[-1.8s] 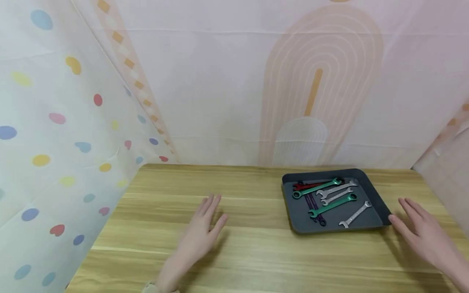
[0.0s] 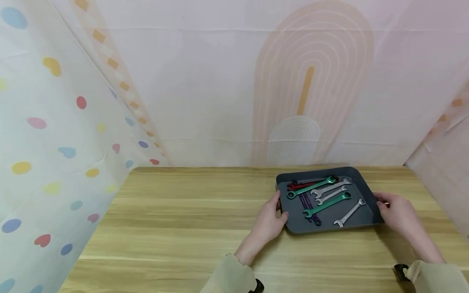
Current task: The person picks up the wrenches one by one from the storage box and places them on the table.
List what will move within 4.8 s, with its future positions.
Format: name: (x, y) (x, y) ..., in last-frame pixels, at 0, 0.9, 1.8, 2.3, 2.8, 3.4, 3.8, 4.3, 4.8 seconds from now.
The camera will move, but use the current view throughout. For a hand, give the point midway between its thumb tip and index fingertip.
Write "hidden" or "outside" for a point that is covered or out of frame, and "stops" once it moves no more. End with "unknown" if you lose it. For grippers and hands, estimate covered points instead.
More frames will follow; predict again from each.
right hand: (364, 196) (362, 199) (359, 201) (358, 202) (358, 202) (357, 201) (355, 192) (351, 193) (339, 188)

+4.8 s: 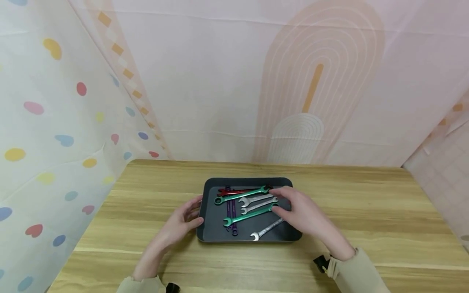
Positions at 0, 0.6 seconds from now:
right hand: (260, 199) (242, 191)

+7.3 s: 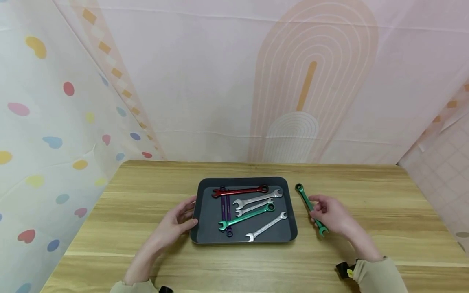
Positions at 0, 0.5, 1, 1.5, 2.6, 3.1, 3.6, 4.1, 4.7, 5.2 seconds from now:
right hand: (297, 204) (295, 208) (293, 208) (293, 209) (289, 198) (285, 199) (279, 198) (274, 201) (268, 202) (266, 203)

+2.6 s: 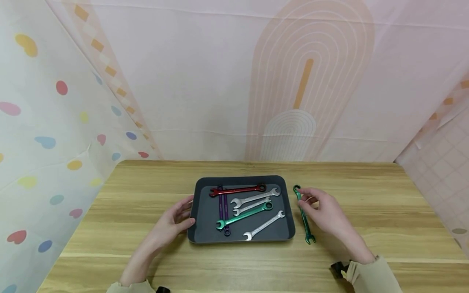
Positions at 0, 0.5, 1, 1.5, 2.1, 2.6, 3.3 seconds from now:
right hand: (287, 196) (283, 197) (276, 197) (272, 200) (266, 201) (264, 202) (258, 204)

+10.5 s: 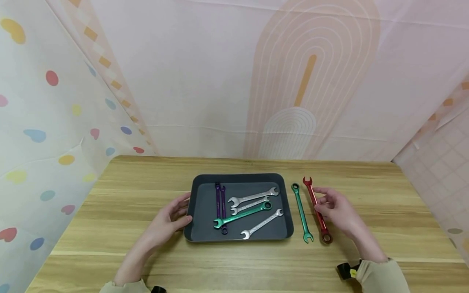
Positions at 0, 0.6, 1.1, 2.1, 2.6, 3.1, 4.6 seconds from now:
right hand: (302, 197) (301, 202) (302, 203) (301, 202) (301, 203) (301, 203) (255, 207)

